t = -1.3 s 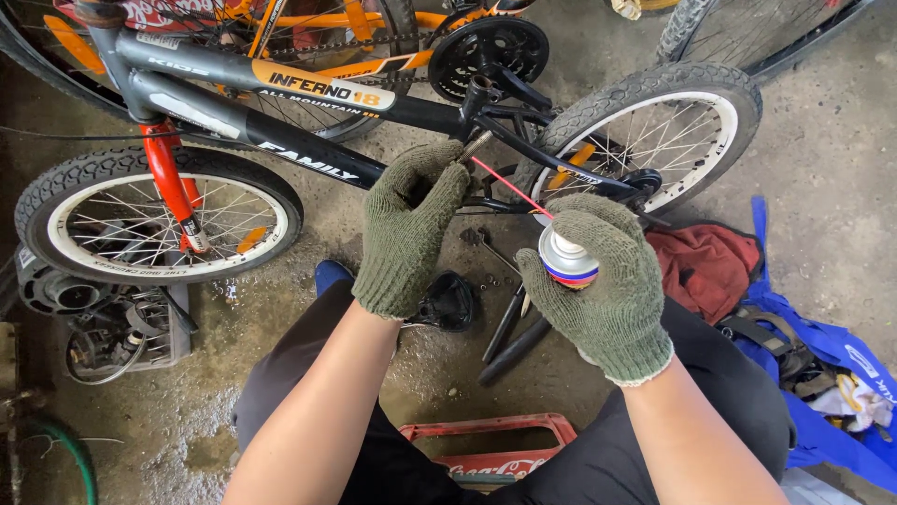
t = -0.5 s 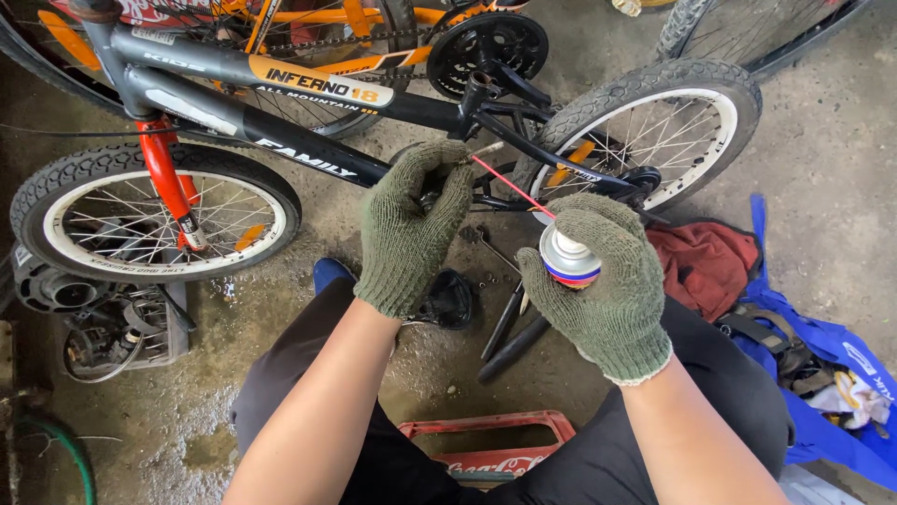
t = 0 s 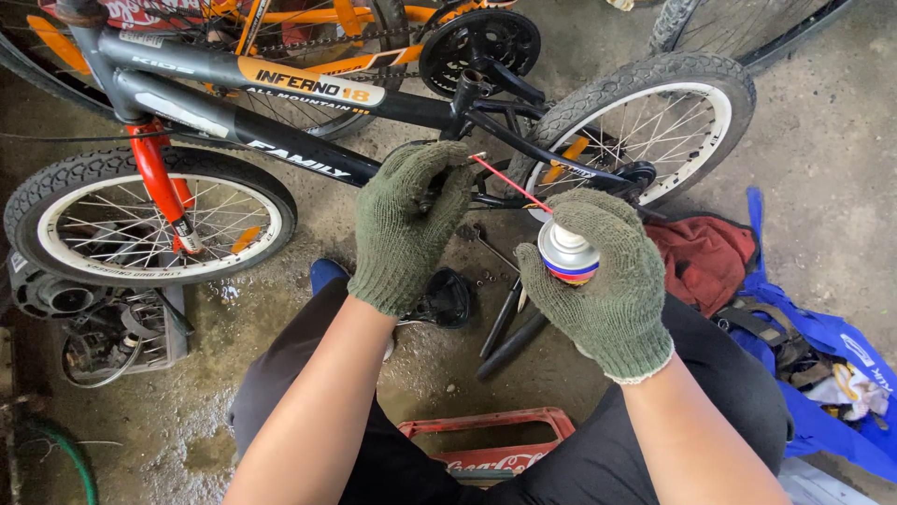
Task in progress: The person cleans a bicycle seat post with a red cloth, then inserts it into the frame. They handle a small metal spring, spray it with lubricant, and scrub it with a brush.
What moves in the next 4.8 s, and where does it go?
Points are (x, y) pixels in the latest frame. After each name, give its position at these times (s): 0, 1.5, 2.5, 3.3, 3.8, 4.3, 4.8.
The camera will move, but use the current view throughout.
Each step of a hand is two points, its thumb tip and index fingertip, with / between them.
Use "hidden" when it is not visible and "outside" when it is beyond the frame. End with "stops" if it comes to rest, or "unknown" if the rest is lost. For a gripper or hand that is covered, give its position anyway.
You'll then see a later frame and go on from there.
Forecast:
right hand: (514, 251)/(560, 205) (520, 255)/(566, 207) (525, 253)/(556, 205) (527, 248)/(559, 204) (525, 251)/(558, 205) (526, 247)/(563, 201) (519, 249)/(578, 195)

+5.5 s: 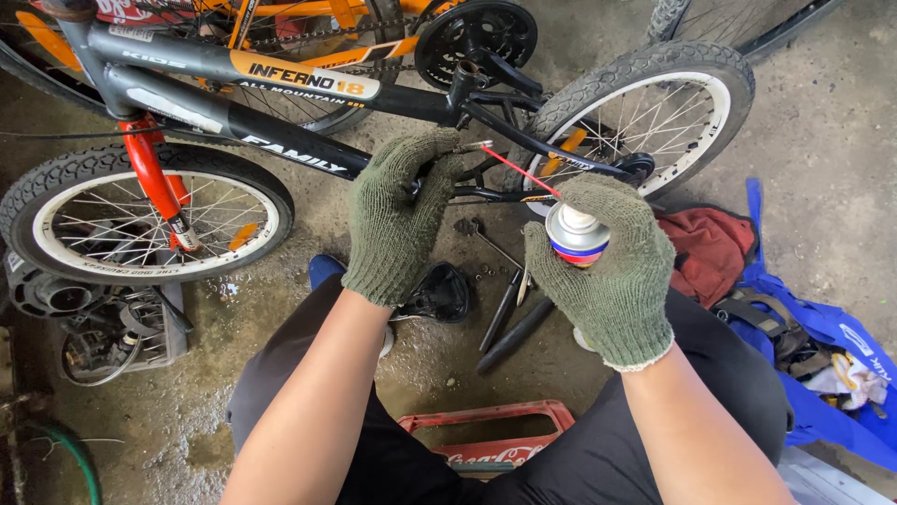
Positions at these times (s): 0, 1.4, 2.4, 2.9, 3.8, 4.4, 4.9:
lubricant spray can with red straw: (577, 236) (573, 240) (573, 240) (580, 233) (591, 230) (568, 256) (563, 262)
small metal bolt: (471, 146) (482, 154) (477, 153) (472, 149) (468, 176) (475, 178) (470, 185)
left hand: (461, 172)/(461, 140) (468, 175)/(464, 147) (468, 175)/(461, 144) (456, 178)/(455, 142) (454, 193)/(450, 168) (460, 198)/(451, 170) (452, 201)/(449, 178)
right hand: (531, 236)/(574, 189) (523, 239)/(570, 197) (525, 242)/(572, 194) (534, 230)/(584, 188) (582, 214)/(632, 177) (558, 257)/(593, 229) (553, 262)/(591, 243)

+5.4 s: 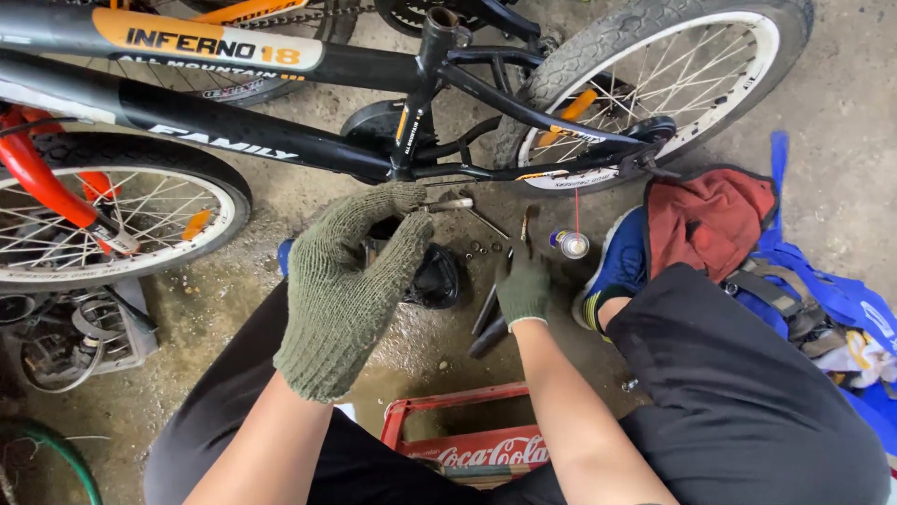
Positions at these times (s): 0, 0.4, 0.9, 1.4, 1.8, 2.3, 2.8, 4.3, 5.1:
small metal bolt: (446, 205) (436, 203) (434, 206) (433, 206) (420, 187) (421, 181) (421, 155) (404, 153) (387, 144)
old toothbrush: (526, 231) (522, 239) (528, 237) (529, 235) (505, 241) (580, 166) (481, 228) (431, 261) (455, 250)
left hand: (421, 232)/(412, 200) (410, 232)/(410, 197) (412, 231)/(402, 201) (412, 229)/(400, 209) (394, 200)/(391, 180) (401, 191)/(394, 172) (399, 186)/(400, 148) (387, 172)/(384, 142) (384, 163)/(376, 156)
right hand: (504, 259)/(512, 241) (520, 257)/(532, 266) (522, 261)/(532, 261) (524, 256)/(536, 260) (514, 262)/(516, 251) (572, 217)/(579, 178) (510, 263)/(510, 196) (471, 281)/(471, 233) (493, 274)/(488, 220)

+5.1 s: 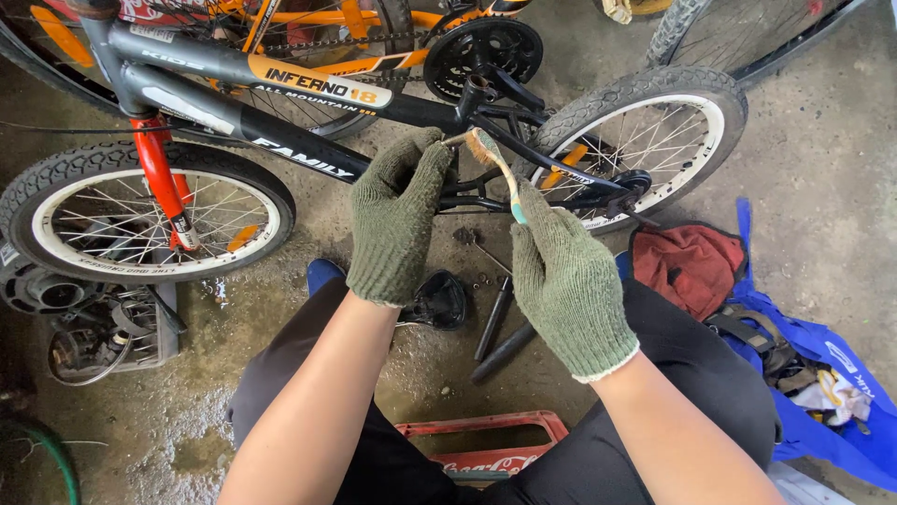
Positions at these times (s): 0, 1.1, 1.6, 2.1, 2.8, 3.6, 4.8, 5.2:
small metal bolt: (455, 139) (512, 163) (487, 175) (439, 151) (451, 146) (453, 143) (483, 156) (542, 181)
old toothbrush: (509, 180) (579, 137) (560, 155) (513, 168) (518, 166) (539, 164) (576, 146) (585, 148)
left hand: (454, 149)/(445, 148) (522, 203)/(518, 174) (508, 195)/(511, 181) (453, 184)/(476, 157) (443, 163)/(448, 162) (449, 162)/(451, 163) (489, 179)/(485, 172) (534, 209)/(536, 190)
right hand: (517, 229)/(516, 191) (538, 174)/(529, 180) (514, 189)/(516, 179) (507, 209)/(499, 185) (526, 200)/(529, 172) (546, 202)/(545, 173) (549, 197)/(544, 175) (541, 195)/(543, 179)

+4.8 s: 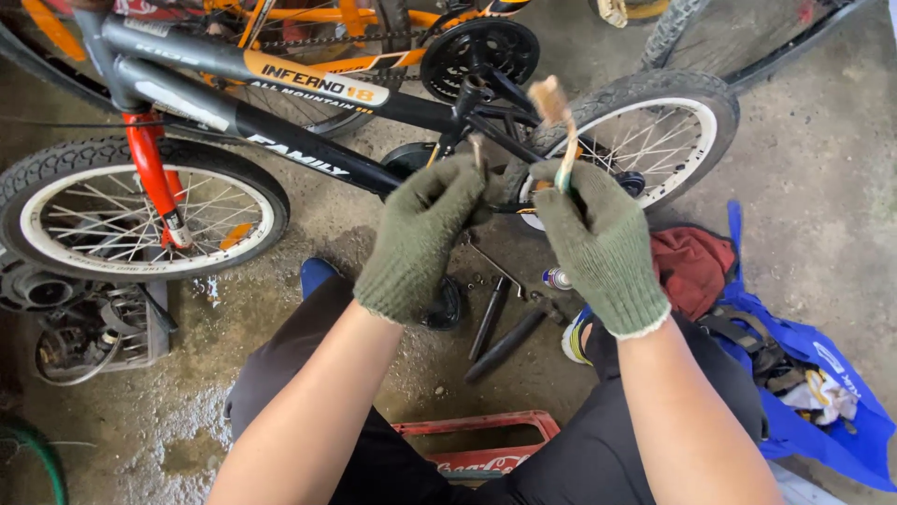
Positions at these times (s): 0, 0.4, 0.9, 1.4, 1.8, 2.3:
small metal bolt: (478, 153) (536, 178) (530, 196) (514, 185) (470, 151) (481, 139)
old toothbrush: (570, 143) (579, 145) (512, 172) (522, 165) (504, 176) (540, 151)
left hand: (485, 176)/(480, 169) (529, 206)/(531, 187) (533, 212)/(524, 190) (512, 189)/(505, 180) (472, 161)/(454, 153) (462, 166)/(456, 147)
right hand: (544, 194)/(539, 172) (536, 192)/(538, 176) (537, 211)/(532, 178) (527, 193)/(530, 160) (515, 227)/(516, 179) (542, 203)/(547, 160)

